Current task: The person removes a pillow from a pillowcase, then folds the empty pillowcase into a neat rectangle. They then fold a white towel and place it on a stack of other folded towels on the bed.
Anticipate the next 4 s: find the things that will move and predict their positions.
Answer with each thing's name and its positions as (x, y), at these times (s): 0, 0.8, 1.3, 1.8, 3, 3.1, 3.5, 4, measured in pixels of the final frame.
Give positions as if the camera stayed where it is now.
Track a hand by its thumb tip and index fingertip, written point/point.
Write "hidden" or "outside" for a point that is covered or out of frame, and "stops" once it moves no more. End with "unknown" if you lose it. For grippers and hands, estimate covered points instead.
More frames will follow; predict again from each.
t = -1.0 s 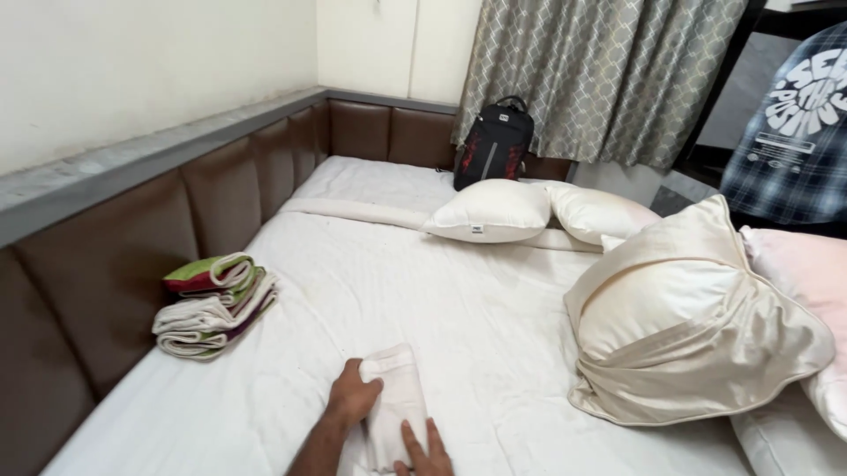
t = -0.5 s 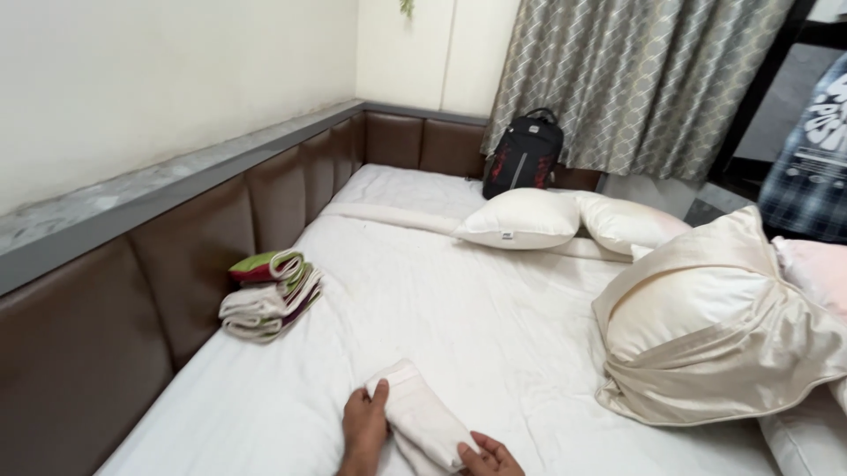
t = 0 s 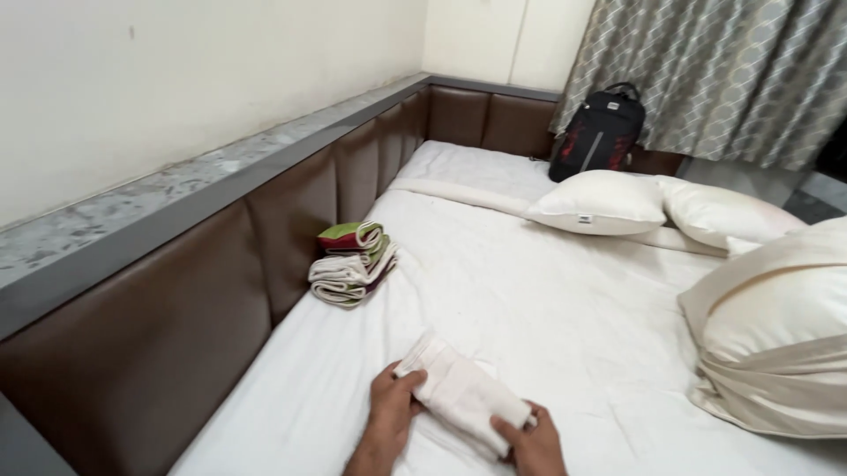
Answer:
folded white towel: (462, 394) (311, 333) (306, 322) (306, 322) (306, 322) (306, 322) (306, 322) hidden
left hand: (420, 371)/(411, 361) (301, 364)/(257, 362) (346, 360)/(330, 328) (392, 392)/(388, 392) (519, 367)/(517, 371) (522, 350)/(518, 354) (534, 264)/(534, 269) (522, 214)/(513, 211)
right hand: (493, 412)/(517, 409) (334, 288)/(345, 275) (363, 344)/(370, 324) (403, 397)/(404, 402) (541, 384)/(541, 395) (550, 362)/(546, 373) (569, 295)/(567, 303) (650, 214)/(658, 223)

